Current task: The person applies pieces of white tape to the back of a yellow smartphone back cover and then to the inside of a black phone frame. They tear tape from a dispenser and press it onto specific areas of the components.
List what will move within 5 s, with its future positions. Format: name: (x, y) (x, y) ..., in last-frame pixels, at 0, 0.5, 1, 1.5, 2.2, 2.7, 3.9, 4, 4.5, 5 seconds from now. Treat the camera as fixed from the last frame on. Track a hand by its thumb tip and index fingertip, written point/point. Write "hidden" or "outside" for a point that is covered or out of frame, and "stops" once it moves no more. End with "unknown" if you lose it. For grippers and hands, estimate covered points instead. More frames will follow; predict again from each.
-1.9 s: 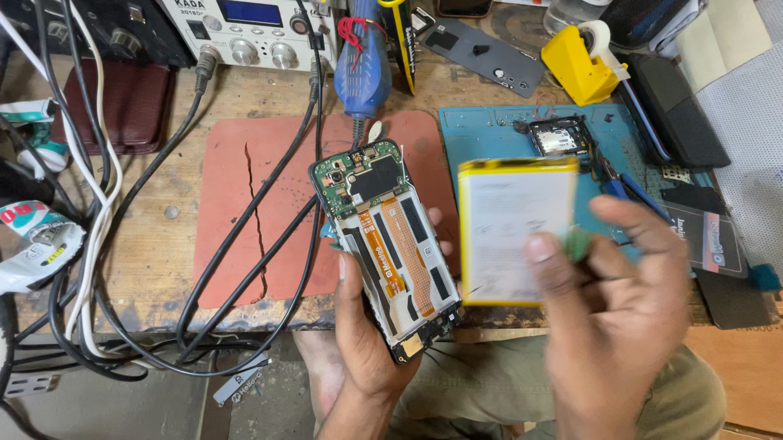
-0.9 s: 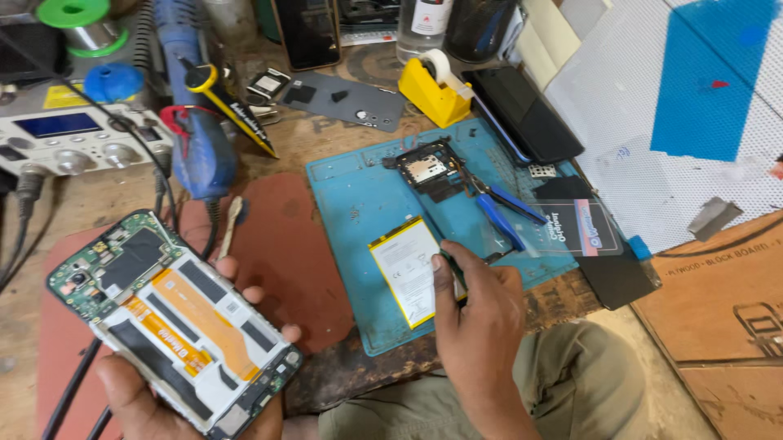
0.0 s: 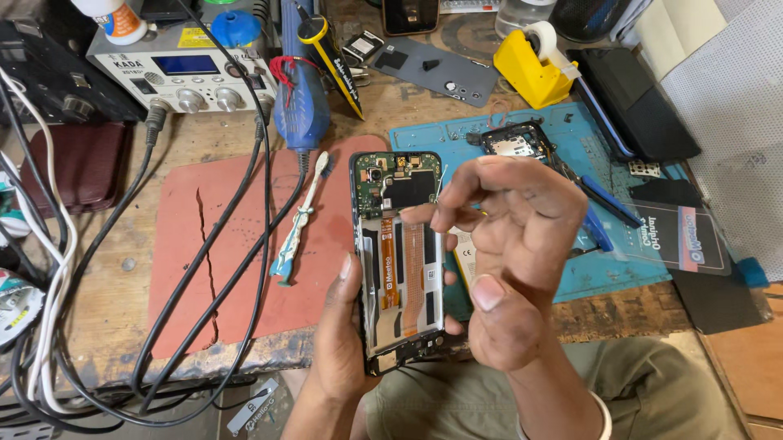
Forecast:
black phone frame with circuit board: (399, 259) (416, 261) (408, 257) (388, 249) (374, 241) (496, 166) (408, 239) (401, 231) (387, 220) (387, 220)
yellow Meetoo phone panel: hidden hidden hidden hidden (328, 241) (363, 237) (256, 250) (287, 269) (382, 333) (392, 271)
small red pull tab: hidden hidden hidden hidden hidden (311, 164) (184, 182) (227, 193) (393, 246) (394, 182)
left hand: (344, 256)/(420, 236) (364, 262)/(439, 248) (356, 255)/(424, 236) (336, 244)/(408, 230) (311, 254)/(383, 204) (304, 243)/(371, 188) (193, 274)/(263, 201) (220, 284)/(297, 218) (334, 348)/(404, 291) (345, 273)/(409, 224)
right hand: (481, 282)/(505, 180) (477, 271)/(508, 159) (433, 223)/(426, 175) (429, 286)/(437, 266) (378, 342)/(475, 234) (487, 327)/(609, 232) (396, 292)/(462, 233) (403, 295)/(454, 225) (382, 286)/(409, 160) (381, 206)/(402, 97)

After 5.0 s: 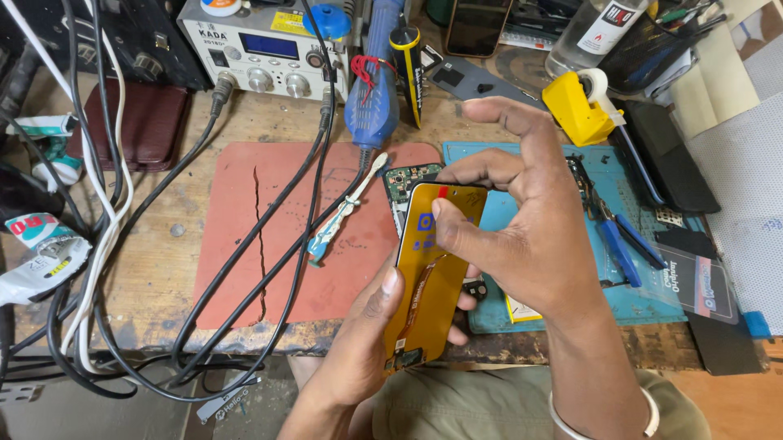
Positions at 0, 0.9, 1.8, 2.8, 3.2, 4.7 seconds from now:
yellow Meetoo phone panel: (432, 276) (396, 258) (394, 250) (515, 255) (521, 261) (466, 180)
small red pull tab: (443, 192) (419, 321) hidden hidden hidden hidden
left hand: (390, 272)/(444, 234) (342, 248)/(418, 220) (340, 230)/(421, 206) (433, 262)/(431, 227) (522, 375)/(554, 348) (466, 180)/(472, 164)
right hand: (434, 213)/(474, 115) (432, 325)/(441, 281) (468, 413)/(472, 364) (553, 309)/(555, 267) (560, 320)/(565, 275) (627, 111)/(611, 133)

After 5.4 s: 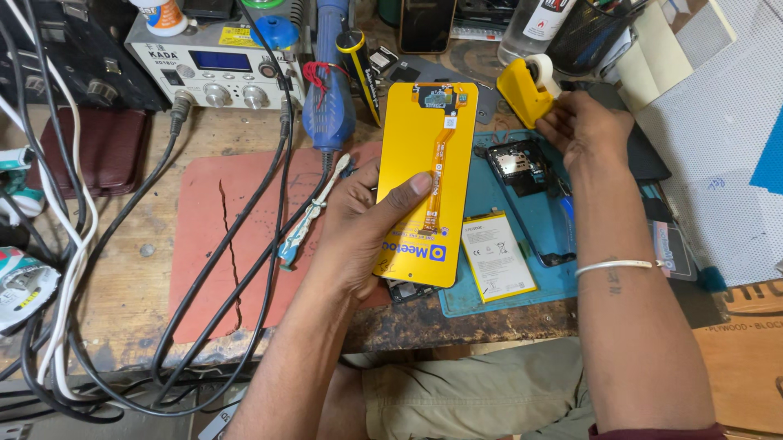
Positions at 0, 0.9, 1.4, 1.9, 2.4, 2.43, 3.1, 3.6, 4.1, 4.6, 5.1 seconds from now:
yellow Meetoo phone panel: (425, 183) (394, 216) (388, 216) (377, 217) (377, 217) (377, 217) (377, 217) (377, 217) (377, 217) (393, 197) (390, 186)
yellow tape dispenser: (529, 90) (531, 89) (559, 123) (497, 255) (504, 254) (503, 253) (503, 247) (506, 249) (508, 245) (506, 236) (506, 236)
left hand: (423, 179)/(432, 165) (403, 217)/(385, 179) (405, 203)/(360, 179) (439, 237)/(398, 167) (519, 304)/(510, 193) (517, 300)/(512, 192) (511, 290)/(519, 188) (522, 290)/(507, 191) (533, 276)/(508, 190) (421, 221)/(344, 153) (409, 209)/(342, 139)
right hand: (569, 90)/(567, 101) (536, 107)/(598, 75) (574, 164)/(679, 117) (514, 303)/(586, 269) (555, 290)/(538, 297) (552, 287)/(536, 294) (558, 285)/(549, 292) (543, 308)/(530, 309) (520, 307)/(515, 307) (526, 337)/(523, 323) (507, 329)/(517, 302)

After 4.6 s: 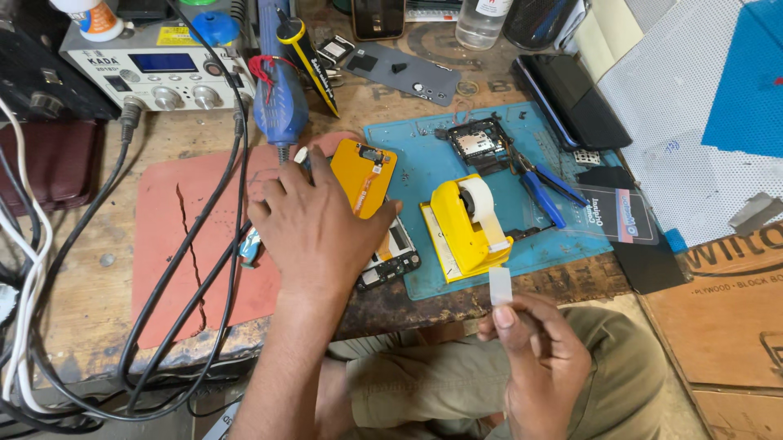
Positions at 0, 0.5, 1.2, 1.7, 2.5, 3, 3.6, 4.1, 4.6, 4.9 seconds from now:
yellow Meetoo phone panel: (361, 187) (356, 176) (425, 321) (442, 354) (442, 350) (437, 350) (435, 351) (434, 352) (428, 350) (422, 347)
piece of white tape: (500, 286) (489, 283) (535, 213) (389, 291) (450, 286) (452, 287) (451, 289) (453, 290) (470, 271) (461, 265)
left hand: (395, 210)/(310, 147) (380, 198)/(306, 134) (434, 321)/(406, 258) (463, 332)/(452, 282) (460, 330)/(433, 278) (457, 334)/(424, 280) (456, 334)/(435, 292) (454, 335)/(429, 286) (441, 325)/(430, 308) (439, 318)/(431, 298)
right hand: (504, 314)/(502, 301) (483, 308)/(493, 281) (474, 292)/(535, 216) (457, 305)/(424, 295) (517, 289)/(484, 293) (512, 284)/(476, 295) (511, 294)/(477, 298) (509, 297)/(478, 300) (548, 290)/(503, 280) (551, 310)/(491, 278)

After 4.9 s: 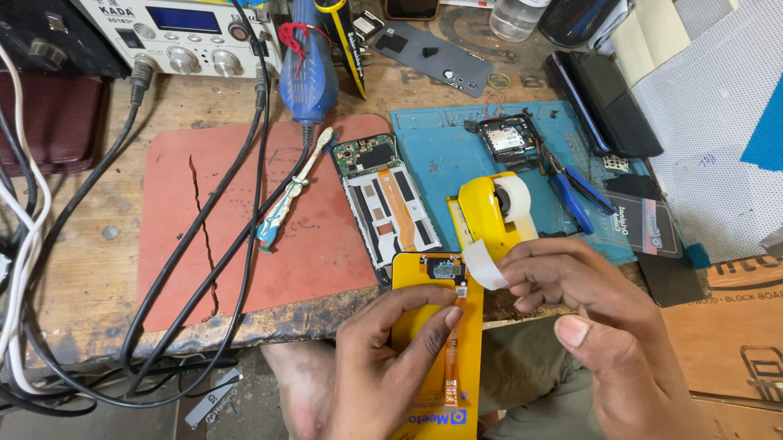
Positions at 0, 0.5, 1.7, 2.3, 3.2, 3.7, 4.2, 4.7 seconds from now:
yellow Meetoo phone panel: (437, 346) (461, 360) (458, 358) (456, 358) (463, 370) (444, 376) (444, 336) (362, 233)
piece of white tape: (483, 265) (464, 300) (474, 301) (469, 296) (463, 309) (447, 314) (474, 269) (410, 185)
left hand: (452, 316)/(445, 295) (475, 354)/(448, 355) (469, 353)/(463, 305) (470, 349)/(458, 298) (472, 362)/(449, 302) (442, 321)/(436, 308) (444, 327)/(428, 292) (370, 222)/(353, 186)
right hand: (578, 319)/(511, 280) (550, 314)/(498, 304) (551, 323)/(503, 309) (585, 301)/(558, 300) (495, 307)/(487, 290) (471, 336)/(474, 301) (491, 294)/(496, 267) (613, 233)/(582, 234)

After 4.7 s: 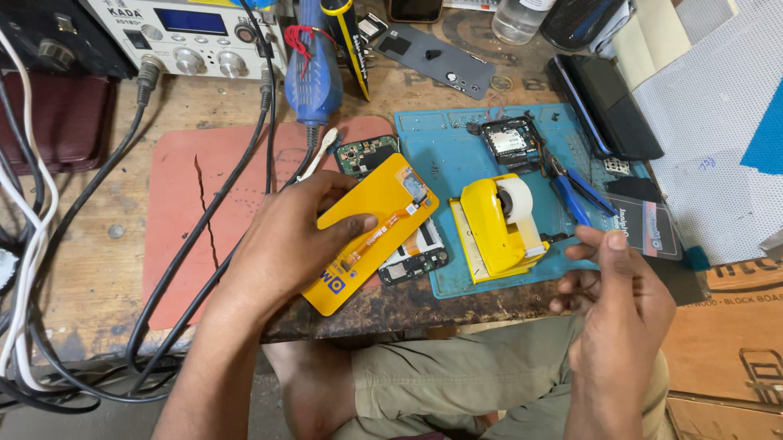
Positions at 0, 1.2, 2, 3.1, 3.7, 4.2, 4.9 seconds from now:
yellow Meetoo phone panel: (365, 233) (352, 226) (352, 226) (352, 226) (352, 226) (375, 206) (429, 266)
piece of white tape: (412, 186) (408, 181) (408, 181) (408, 181) (408, 181) (403, 181) (452, 207)
piece of white tape: hidden hidden (523, 263) (515, 316) (499, 298) (499, 277) (515, 240)
left hand: (373, 222)/(356, 187) (514, 269)/(500, 164) (510, 270)/(494, 169) (506, 318)/(499, 292) (477, 308)/(482, 278) (385, 243)/(343, 160) (458, 309)/(368, 197)
right hand: (614, 235)/(583, 236) (538, 233)/(533, 241) (539, 268)/(532, 271) (575, 335)/(530, 303) (508, 316)/(516, 304) (514, 303)/(510, 293) (471, 271)/(528, 249)

